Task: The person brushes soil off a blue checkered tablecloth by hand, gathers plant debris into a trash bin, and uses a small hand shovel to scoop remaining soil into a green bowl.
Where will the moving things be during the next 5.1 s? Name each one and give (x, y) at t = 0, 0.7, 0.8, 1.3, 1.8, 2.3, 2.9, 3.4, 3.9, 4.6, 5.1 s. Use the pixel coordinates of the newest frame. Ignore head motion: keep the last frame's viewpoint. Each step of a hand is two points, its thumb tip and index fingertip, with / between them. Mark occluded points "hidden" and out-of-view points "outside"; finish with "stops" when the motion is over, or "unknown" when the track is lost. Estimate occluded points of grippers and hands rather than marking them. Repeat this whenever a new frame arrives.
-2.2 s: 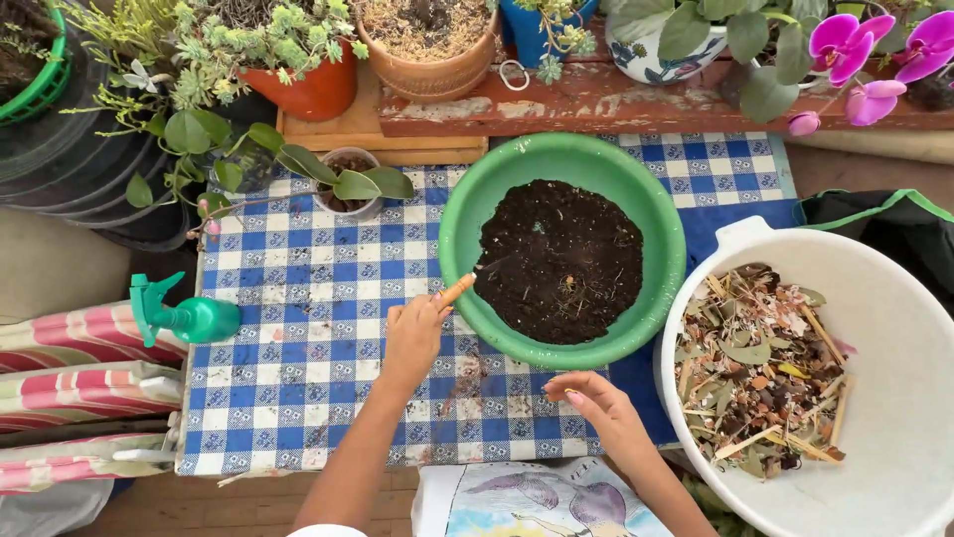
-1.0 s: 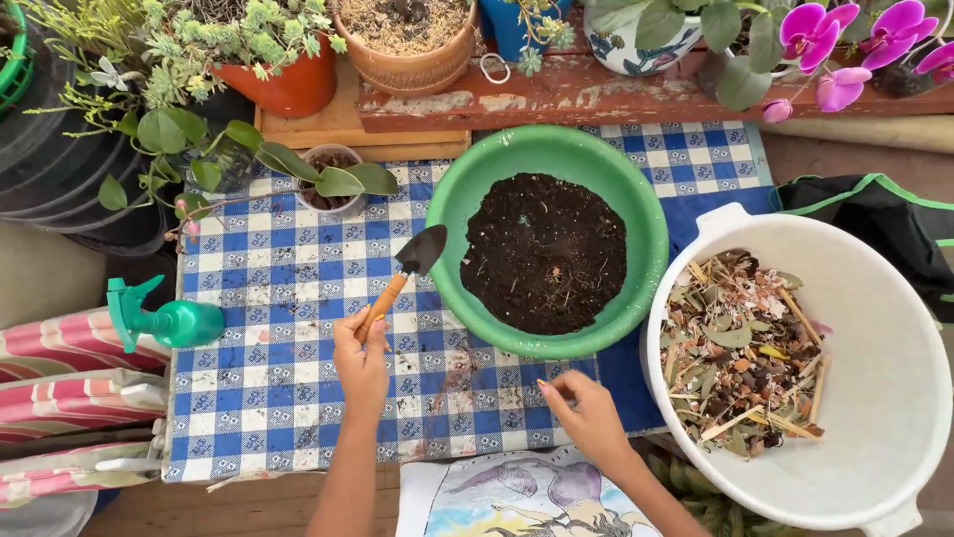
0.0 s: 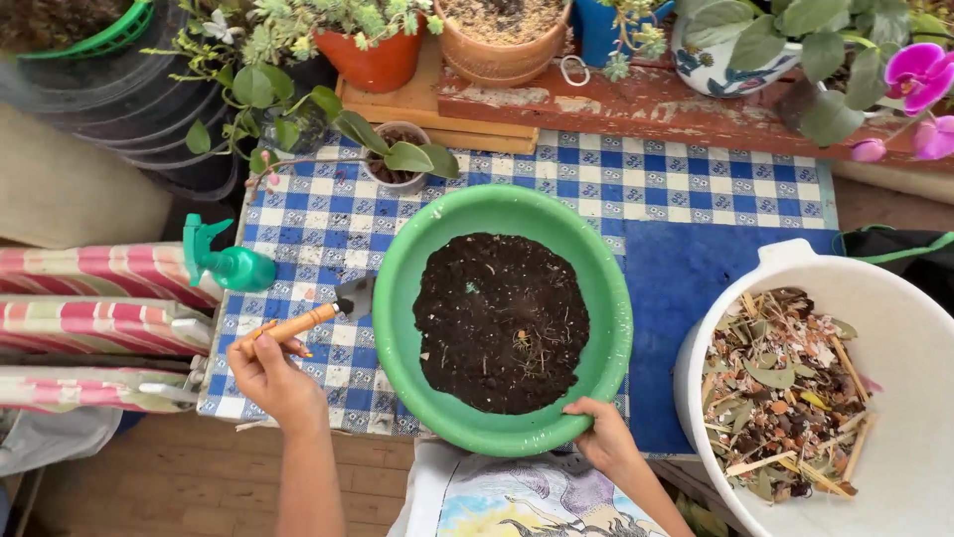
small hand shovel with wooden handle: (325, 312) (298, 392) (311, 377) (296, 348) (579, 349) (680, 331) (687, 345) (625, 317) (569, 291) hidden hidden
green bowl of soil: (502, 319) (474, 328) (472, 330) (477, 357) (844, 479) (842, 425) (814, 409) (830, 427) (830, 427) (803, 417) (783, 467)
white plastic basin with handles: (827, 395) (827, 395) (827, 395) (827, 395) (827, 395) (827, 395) (827, 395) (827, 395) (827, 395) (807, 416) (792, 460)
left hand: (260, 335)/(264, 332) (234, 333)/(263, 341) (275, 312)/(298, 324) (306, 263)/(318, 296) (626, 213)/(620, 274) (705, 252)/(701, 278) (701, 259)/(697, 289) (622, 227)/(625, 260) (544, 302)/(539, 292) (735, 225)/(727, 234) (584, 301)/(593, 281)
right hand: (573, 407)/(577, 401) (552, 388)/(565, 367) (547, 391)/(572, 359) (567, 450)/(627, 404) outside outside (868, 508)/(938, 505) outside outside outside outside

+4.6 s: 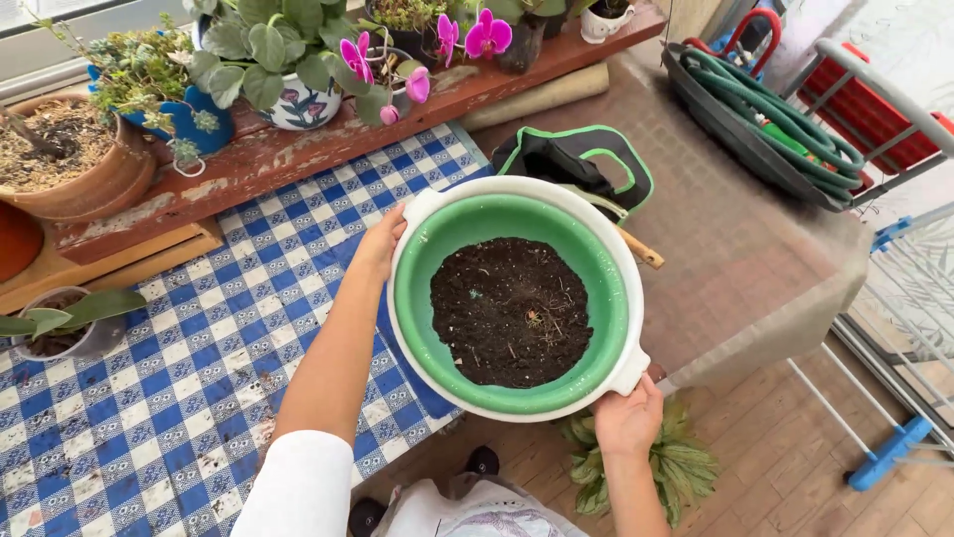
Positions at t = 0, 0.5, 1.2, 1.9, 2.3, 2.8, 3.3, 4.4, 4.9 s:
small hand shovel with wooden handle: hidden hidden (327, 327) (327, 327) (327, 327) (327, 327) (327, 327) (346, 315) outside
green bowl of soil: (511, 303) (447, 354) outside outside outside outside stops
white plastic basin with handles: (516, 300) (452, 346) outside outside outside outside stops
left hand: (399, 202)/(414, 210) (257, 338)/(273, 316) outside outside outside outside outside (347, 345)/(335, 342) outside
right hand: (647, 375)/(632, 347) (638, 349)/(620, 305) outside outside outside outside outside (405, 374)/(403, 359) (144, 438)/(123, 434)

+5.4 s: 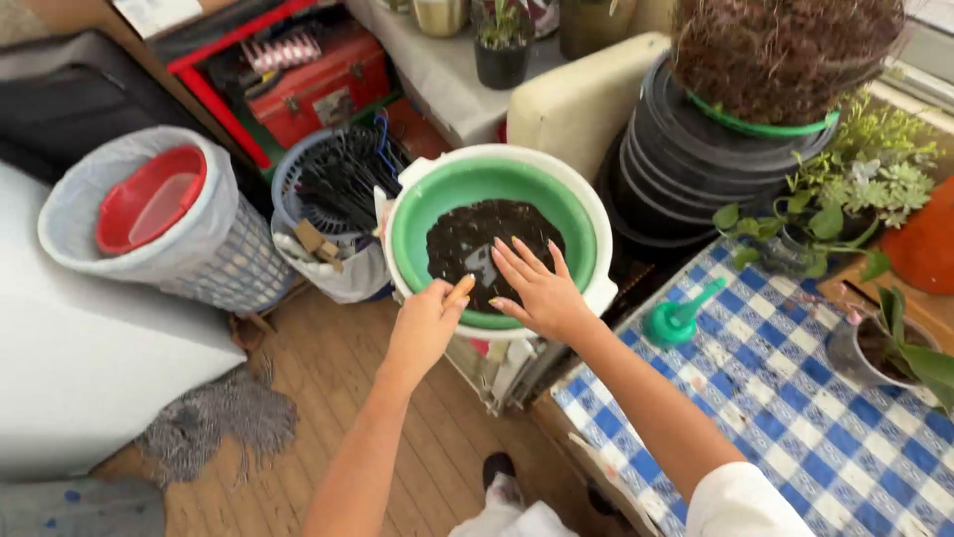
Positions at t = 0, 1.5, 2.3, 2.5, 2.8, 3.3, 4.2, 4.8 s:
small hand shovel with wooden handle: (470, 280) (462, 241) (718, 473) outside outside outside outside outside
left hand: (463, 297)/(453, 293) (459, 242)/(451, 240) (641, 491)/(668, 452) outside/(698, 517) outside outside (740, 480)/(731, 460) (739, 511)/(733, 449)
right hand: (496, 298)/(496, 245) (461, 269)/(477, 220) (677, 464)/(654, 439) outside outside outside outside/(884, 512) outside

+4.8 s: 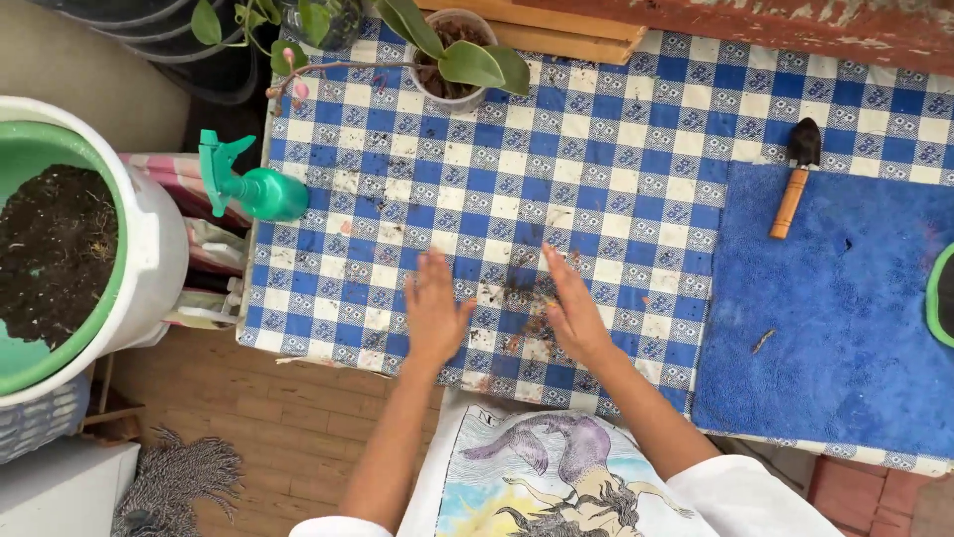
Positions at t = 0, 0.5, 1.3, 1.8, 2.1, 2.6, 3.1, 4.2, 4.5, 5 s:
left hand: (478, 302)/(443, 258) (492, 298)/(459, 241) (439, 246)/(398, 194) (466, 225)/(454, 165) (495, 225)/(486, 162) (507, 240)/(502, 184) (533, 167)/(517, 110) (516, 117)/(518, 71) (539, 172)/(558, 131) (498, 207)/(495, 154)
right hand: (546, 304)/(551, 251) (584, 292)/(581, 244) (523, 289)/(518, 241) (570, 277)/(569, 233) (607, 166)/(627, 133) (585, 141)/(586, 120) (668, 259)/(654, 226) (534, 201)/(508, 181) (570, 120)/(561, 79) (620, 201)/(620, 158)

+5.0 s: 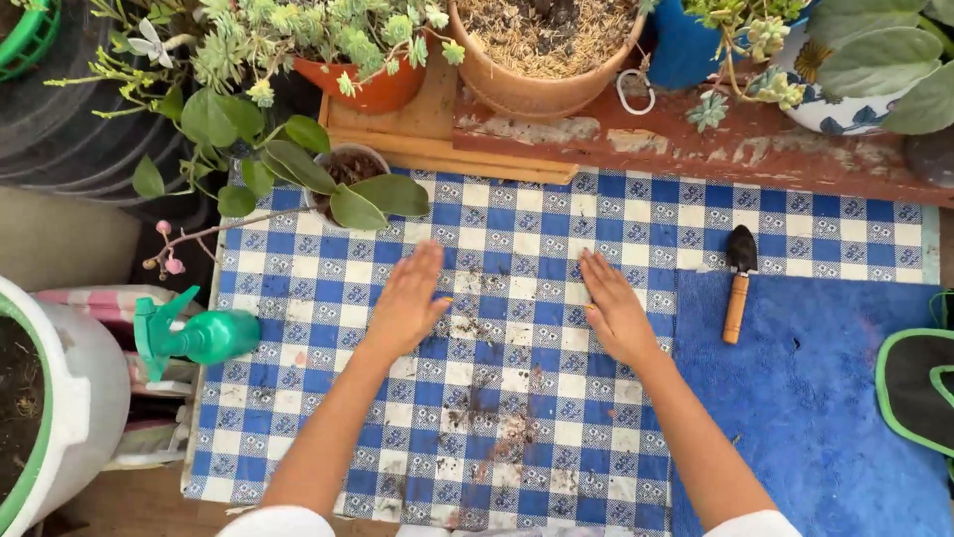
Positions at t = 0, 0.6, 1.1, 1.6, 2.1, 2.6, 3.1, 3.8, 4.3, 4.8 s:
left hand: (459, 316)/(453, 264) (508, 380)/(490, 329) (487, 311)/(477, 261) (510, 338)/(510, 282) (520, 348)/(523, 301) (549, 360)/(549, 305) (521, 464)/(516, 402) (449, 399)/(431, 350) (533, 403)/(554, 387) (522, 479)/(545, 473)
right hand: (578, 310)/(575, 265) (530, 355)/(548, 309) (554, 344)/(551, 302) (602, 304)/(588, 268) (574, 404)/(525, 394) (586, 408)/(611, 360) (554, 427)/(584, 386) (489, 469)/(502, 403) outside (513, 468)/(473, 473)

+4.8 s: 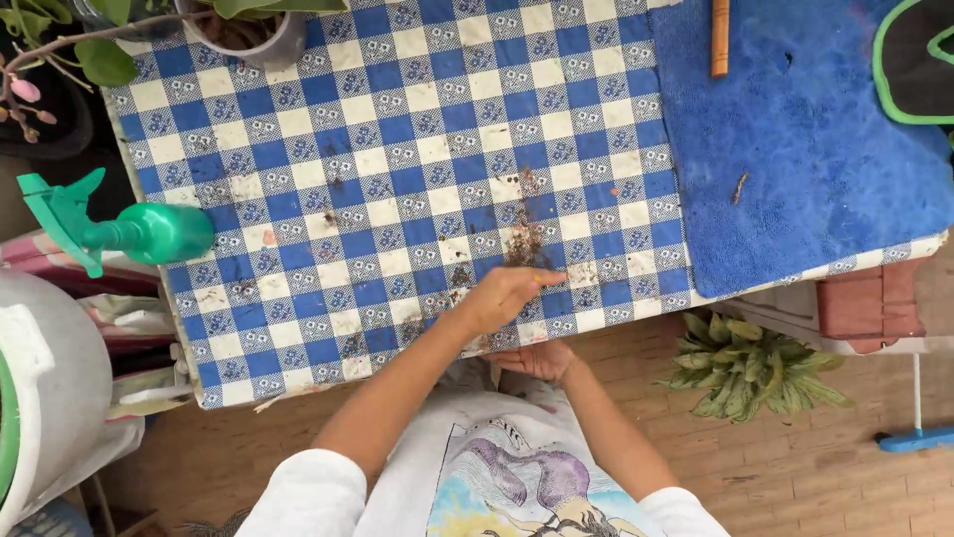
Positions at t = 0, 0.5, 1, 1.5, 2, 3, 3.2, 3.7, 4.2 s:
left hand: (539, 283)/(560, 276) (535, 331)/(561, 326) (538, 316)/(566, 321) (559, 311)/(576, 313) (545, 351)/(555, 290) (564, 353)/(559, 291) (544, 275)/(534, 214) (566, 384)/(572, 325) (475, 381)/(442, 327)
right hand: (530, 309)/(494, 327) (521, 319)/(499, 331) (518, 313)/(501, 326) (523, 312)/(493, 327) (527, 313)/(499, 325) (537, 303)/(509, 321) (542, 306)/(511, 324) (549, 299)/(516, 307) (478, 327)/(455, 340)

